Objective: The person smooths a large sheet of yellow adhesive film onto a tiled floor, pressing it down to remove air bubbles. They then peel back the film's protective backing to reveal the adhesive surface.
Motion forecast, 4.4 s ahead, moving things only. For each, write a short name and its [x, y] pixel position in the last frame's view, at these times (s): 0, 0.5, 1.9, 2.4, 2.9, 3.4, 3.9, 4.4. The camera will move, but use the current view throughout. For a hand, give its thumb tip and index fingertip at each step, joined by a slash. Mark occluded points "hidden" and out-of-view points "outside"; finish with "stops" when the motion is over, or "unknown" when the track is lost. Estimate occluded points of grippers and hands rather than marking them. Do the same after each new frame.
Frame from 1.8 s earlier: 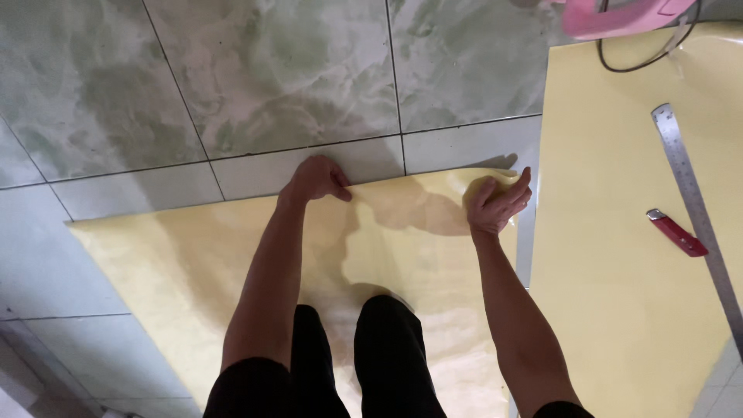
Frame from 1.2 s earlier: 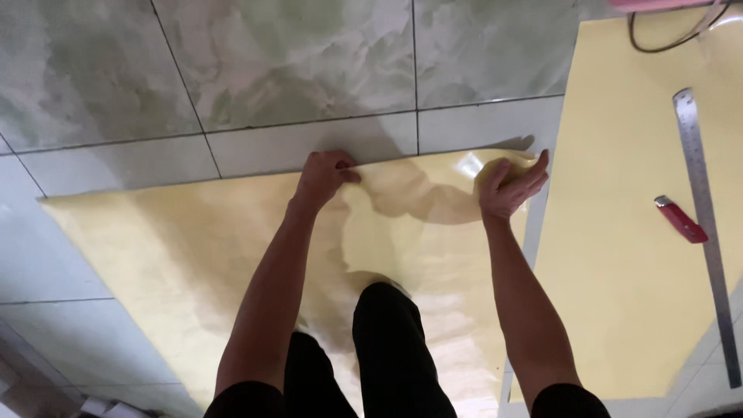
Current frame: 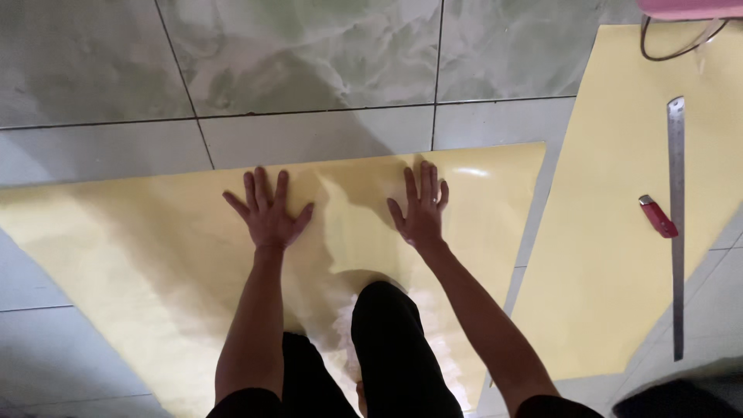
left hand: [316, 206]/[287, 174] [314, 208]/[288, 175] [312, 247]/[286, 171] [312, 249]/[283, 174] [341, 181]/[327, 150] [418, 195]/[421, 166] [426, 198]/[429, 168] [429, 200]/[431, 169]
right hand: [389, 204]/[407, 172] [383, 207]/[428, 163] [367, 212]/[423, 157] [366, 215]/[421, 160] [389, 195]/[419, 153] [527, 151]/[568, 144] [510, 151]/[539, 145] [500, 155]/[554, 139]

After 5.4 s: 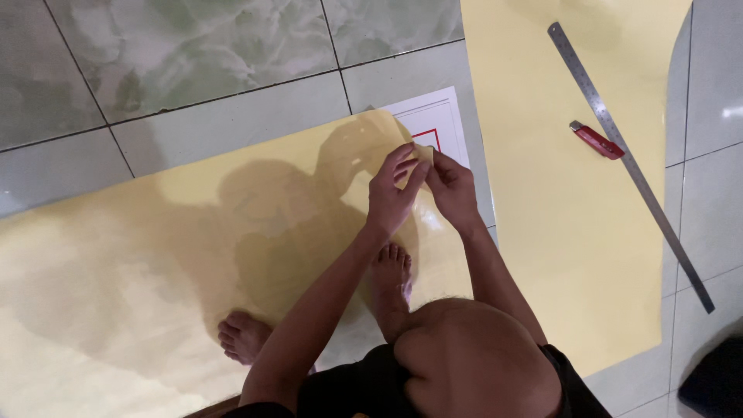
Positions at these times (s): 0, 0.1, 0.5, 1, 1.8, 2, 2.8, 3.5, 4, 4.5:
large yellow-backed adhesive film sheet: [244, 281] [247, 280] [245, 283] [228, 299] [210, 311] [205, 312] [238, 289] [246, 279] [259, 277] [256, 277]
left hand: [428, 173]/[414, 151] [428, 174]/[419, 151] [424, 183]/[423, 158] [146, 222]/[135, 199] outside outside outside [439, 156]/[430, 139] [427, 148]/[420, 140] [436, 156]/[432, 147]
right hand: [423, 170]/[418, 156] [437, 159]/[432, 149] [456, 126]/[468, 116] [441, 111]/[468, 91] [466, 103]/[485, 122] [466, 104]/[478, 107] [485, 106]/[501, 103] [445, 144]/[451, 130] [440, 151]/[433, 140] [436, 145]/[435, 145]

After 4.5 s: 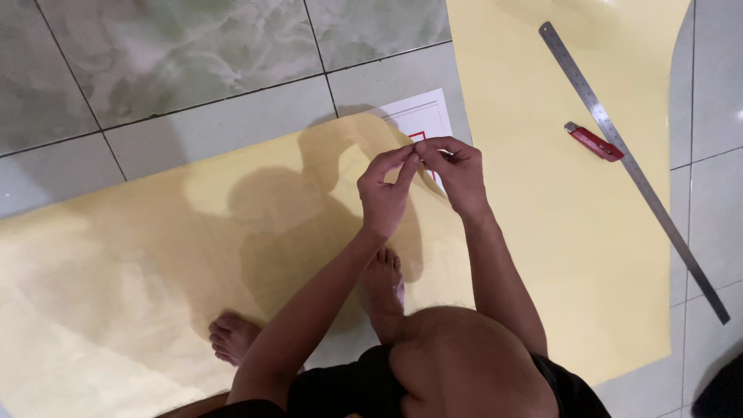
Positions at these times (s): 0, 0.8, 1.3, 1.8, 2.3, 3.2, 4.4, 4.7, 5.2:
left hand: [417, 163]/[413, 155] [408, 166]/[404, 157] [404, 159]/[401, 154] [407, 158]/[403, 153] [439, 132]/[434, 127] [420, 129]/[417, 100] [411, 135]/[412, 126] [384, 136]/[383, 110] [371, 153]/[374, 127]
right hand: [417, 153]/[417, 152] [410, 155]/[411, 155] [409, 155]/[409, 154] [408, 156]/[409, 154] [471, 115]/[476, 107] [442, 113]/[440, 112] stops

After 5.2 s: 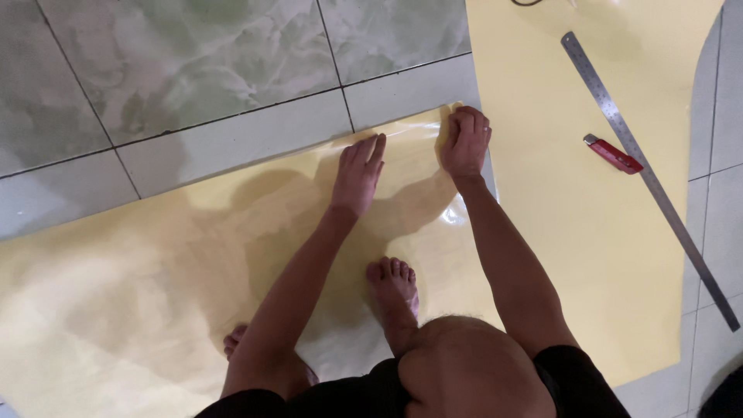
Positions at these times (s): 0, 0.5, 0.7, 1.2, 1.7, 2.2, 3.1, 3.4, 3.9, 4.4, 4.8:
large yellow-backed adhesive film sheet: [250, 295] [250, 295] [253, 295] [253, 296] [257, 294] [256, 294] [261, 295] stops
left hand: [385, 162]/[389, 137] [340, 156]/[343, 131] [344, 160]/[343, 141] [335, 169]/[328, 148] [324, 178]/[310, 160] [309, 187]/[308, 165] [273, 189]/[272, 179] [262, 200]/[247, 174] [237, 202]/[215, 172] [221, 205]/[210, 187] [218, 200]/[205, 191]

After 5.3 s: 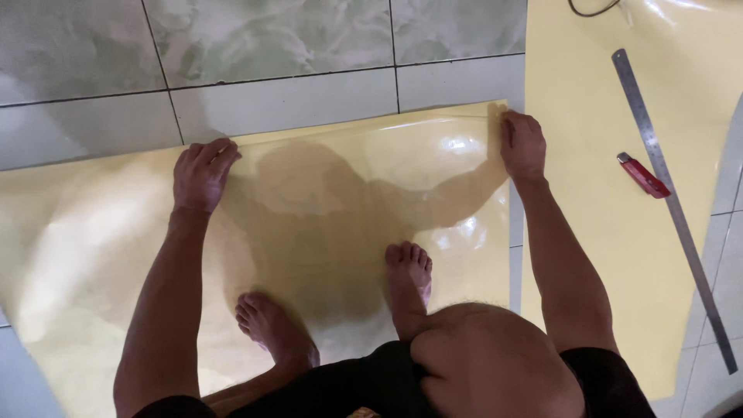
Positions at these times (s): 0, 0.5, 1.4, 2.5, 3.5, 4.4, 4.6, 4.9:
left hand: [242, 155]/[238, 152] [241, 163]/[239, 152] [239, 177]/[236, 158] [233, 189]/[225, 172] [230, 194]/[222, 181] [229, 191]/[215, 181] [230, 191]/[217, 177] [227, 197]/[216, 177]
right hand: [502, 124]/[504, 118] [499, 129]/[504, 129] [497, 127]/[502, 130] [512, 145]/[525, 132] [525, 156]/[533, 132] [535, 136]/[542, 132] [534, 135]/[543, 132] [542, 141]/[550, 136]

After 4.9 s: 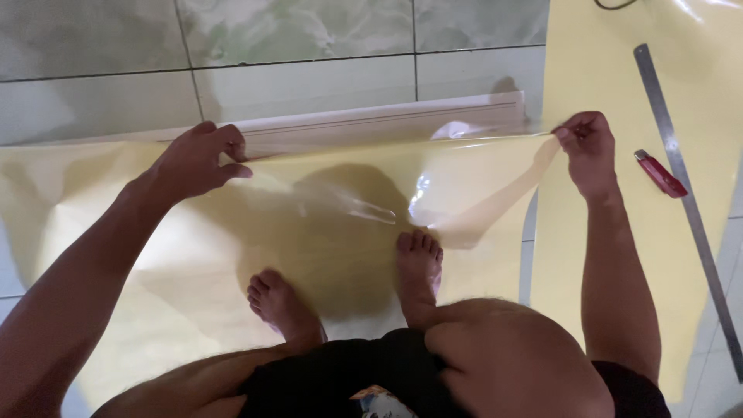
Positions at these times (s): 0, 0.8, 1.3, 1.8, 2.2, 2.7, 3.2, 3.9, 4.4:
large yellow-backed adhesive film sheet: [297, 245] [297, 248] [299, 247] [296, 247] [296, 253] [297, 259] [295, 260] [286, 269] [285, 272]
left hand: [248, 181]/[238, 161] [249, 180]/[240, 163] [251, 174]/[240, 160] [246, 174]/[230, 170] [246, 182]/[231, 178] [247, 196]/[228, 193] [246, 197]/[230, 191] stops
right hand: [562, 137]/[571, 132] [562, 137]/[574, 133] [563, 135]/[576, 133] [567, 143]/[577, 141] [581, 149]/[588, 141] [577, 126]/[574, 120] [413, 159]/[419, 104] [274, 205]/[235, 164] [320, 205]/[282, 170]

